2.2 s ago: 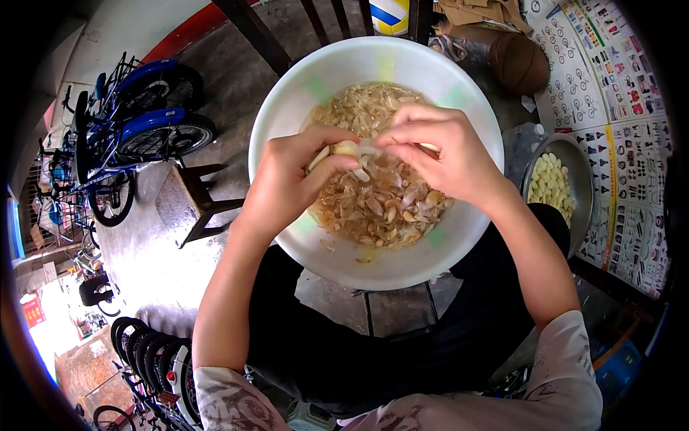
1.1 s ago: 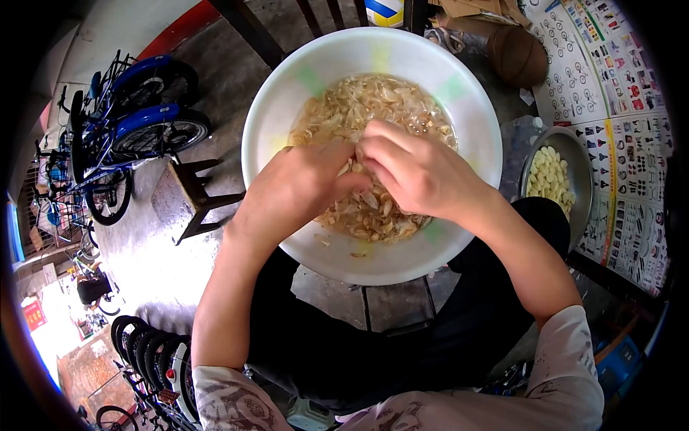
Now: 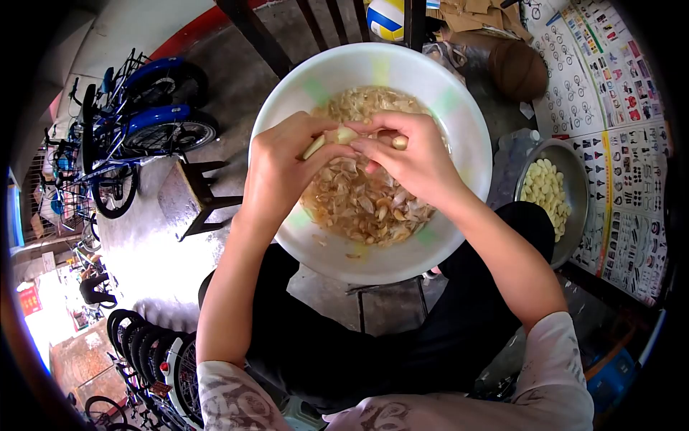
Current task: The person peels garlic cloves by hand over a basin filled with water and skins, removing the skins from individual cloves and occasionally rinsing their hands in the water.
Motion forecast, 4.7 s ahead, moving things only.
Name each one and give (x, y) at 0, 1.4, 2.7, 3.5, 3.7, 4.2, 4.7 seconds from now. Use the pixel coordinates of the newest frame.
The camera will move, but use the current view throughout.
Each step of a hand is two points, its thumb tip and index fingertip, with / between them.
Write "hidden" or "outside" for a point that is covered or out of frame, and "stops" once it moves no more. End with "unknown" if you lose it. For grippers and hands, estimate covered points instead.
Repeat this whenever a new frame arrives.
handful of garlic cloves: (336, 138) (318, 173) (319, 145) (326, 150) (328, 150) (333, 151) (340, 156)
peeled garlic clove: (399, 141) (388, 156) hidden hidden hidden hidden (388, 157)
left hand: (349, 156)/(338, 129) (329, 185)/(340, 160) (314, 156)/(334, 143) (328, 156)/(336, 141) (326, 153)/(338, 142) (329, 151)/(344, 136) (333, 153)/(349, 140)
right hand: (353, 148)/(345, 133) (340, 171)/(326, 154) (342, 172)/(332, 146) (344, 146)/(343, 136) (346, 139)/(339, 128) (342, 149)/(342, 125) (351, 161)/(347, 123)

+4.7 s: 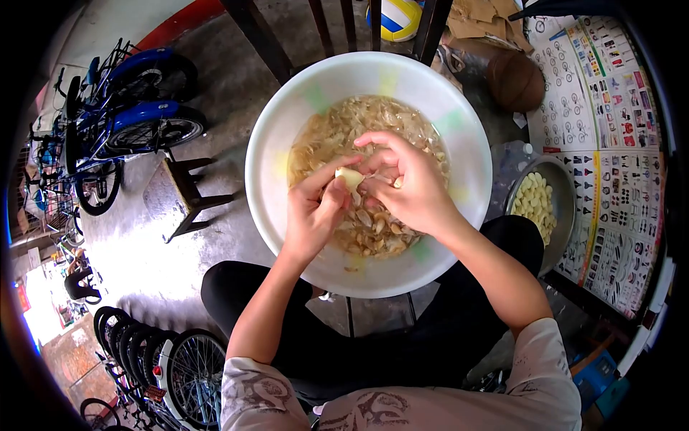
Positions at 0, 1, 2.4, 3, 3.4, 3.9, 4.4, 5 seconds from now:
handful of garlic cloves: (348, 178) (341, 168) (354, 175) (331, 181) (310, 181) (330, 189) (311, 179) hidden
left hand: (342, 175)/(357, 160) (325, 166)/(338, 163) (350, 177)/(351, 191) (325, 172)/(345, 187) (307, 159)/(324, 171) (334, 193)/(327, 189) (319, 180)/(317, 176) (317, 195)/(316, 188)
right hand: (360, 184)/(357, 144) (361, 176)/(358, 173) (360, 191)/(371, 173) (375, 162)/(377, 156) (378, 164)/(377, 156) (385, 162)/(380, 162) (338, 206)/(344, 200) (373, 192)/(375, 186)

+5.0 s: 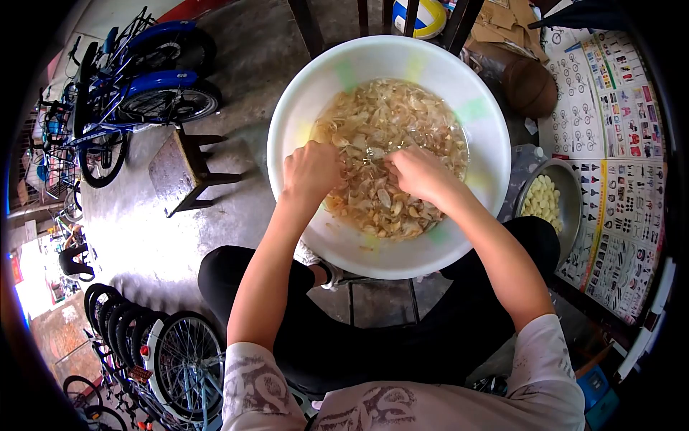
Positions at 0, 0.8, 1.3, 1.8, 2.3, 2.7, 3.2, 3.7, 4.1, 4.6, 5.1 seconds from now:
left hand: (338, 171)/(336, 165) (346, 110)/(350, 132) (376, 122)/(394, 119) (376, 138)/(363, 80) (362, 158)/(359, 143) (357, 173)/(355, 155) (350, 194)/(356, 192) (348, 178)/(350, 167) (377, 158)/(378, 140) (367, 154)/(366, 129) (369, 161)/(368, 145)
right hand: (393, 174)/(395, 168) (404, 135)/(380, 137) (405, 132)/(382, 127) (409, 130)/(391, 139) (569, 209)/(568, 215) (564, 194)/(564, 181) (381, 232)/(379, 224) (362, 206)/(361, 203) (384, 157)/(375, 150) (406, 147)/(406, 133) (385, 162)/(385, 151)

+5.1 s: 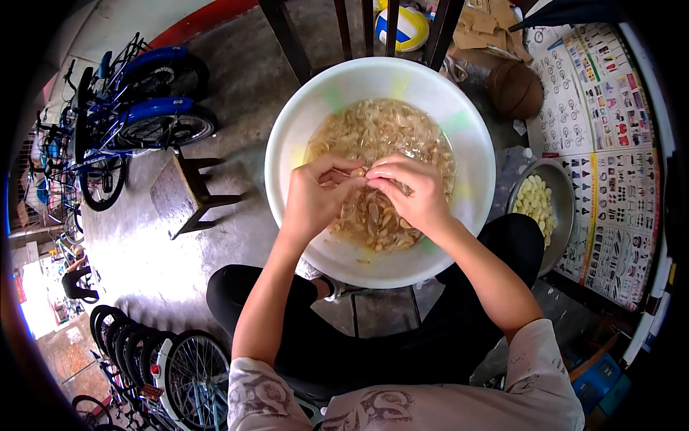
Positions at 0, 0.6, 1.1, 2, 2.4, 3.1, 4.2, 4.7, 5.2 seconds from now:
small garlic clove: (361, 172) (361, 193) (363, 192) (359, 175) (367, 186) (366, 189) (361, 181) stops
left hand: (359, 181)/(357, 166) (368, 201)/(356, 188) (366, 204)/(356, 192) (361, 184)/(358, 163) (372, 198)/(366, 179) (380, 202)/(360, 169) (359, 190)/(363, 166) (352, 190)/(355, 166) (359, 195)/(357, 182)
right hand: (373, 182)/(372, 172) (370, 194)/(374, 188) (375, 191)/(375, 187) (380, 174)/(376, 160) (378, 184)/(379, 179) (376, 191)/(369, 182) (374, 184)/(380, 180) (379, 186)/(377, 180) (374, 190)/(376, 186)

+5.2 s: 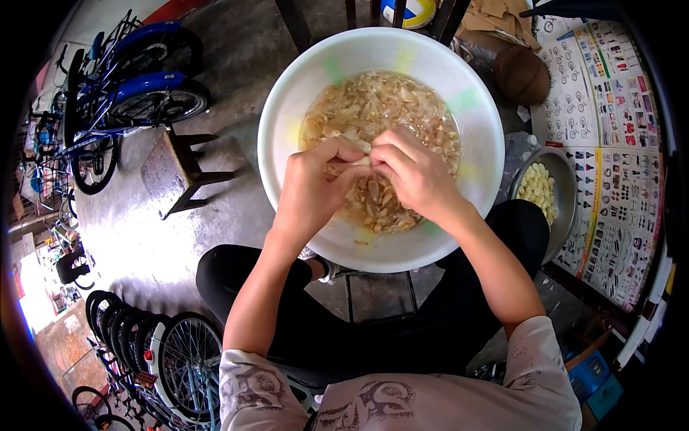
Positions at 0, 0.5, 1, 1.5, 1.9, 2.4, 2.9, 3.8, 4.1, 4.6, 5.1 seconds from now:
small garlic clove: (362, 161) (355, 150) (365, 169) (363, 157) (361, 158) (358, 159) (346, 144) (351, 144) (359, 151) (365, 150) (337, 135)
left hand: (360, 171)/(358, 157) (351, 151)/(347, 128) (364, 176)/(370, 161) (356, 158)/(361, 149) (362, 175)/(363, 166) (359, 169)/(358, 159) (337, 143)/(350, 138) (343, 144)/(352, 138) (352, 152)/(359, 141) (359, 157)/(365, 144) (334, 141)/(342, 128)
right hand: (376, 166)/(380, 162) (376, 159)/(372, 140) (378, 174)/(381, 169) (375, 169)/(368, 148) (377, 175)/(371, 165) (375, 170)/(373, 166) (379, 164)/(369, 153) (382, 162)/(384, 157) (356, 175)/(354, 140) (375, 150)/(355, 165) (383, 143)/(386, 164)

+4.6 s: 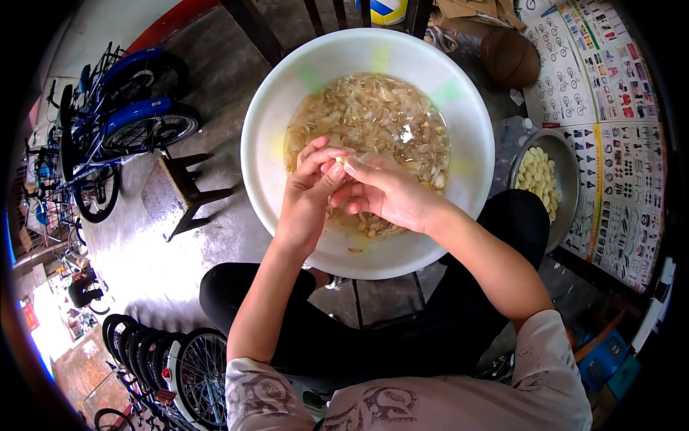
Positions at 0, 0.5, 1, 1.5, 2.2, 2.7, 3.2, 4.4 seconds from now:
small garlic clove: (341, 159) (312, 148) (299, 145) (348, 148) hidden hidden hidden hidden
left hand: (338, 167)/(342, 153) (310, 154)/(317, 140) (290, 148)/(297, 130) (336, 155)/(332, 117) (320, 210)/(318, 210) (324, 182)/(322, 151) (324, 196)/(333, 176) (345, 146)/(353, 111)
right hand: (349, 160)/(332, 177) (360, 150)/(365, 171) (379, 136)/(377, 110) (354, 133)/(337, 134) (560, 211)/(565, 197) (409, 149)/(405, 136) (387, 179)/(385, 160) (378, 135)/(365, 107)

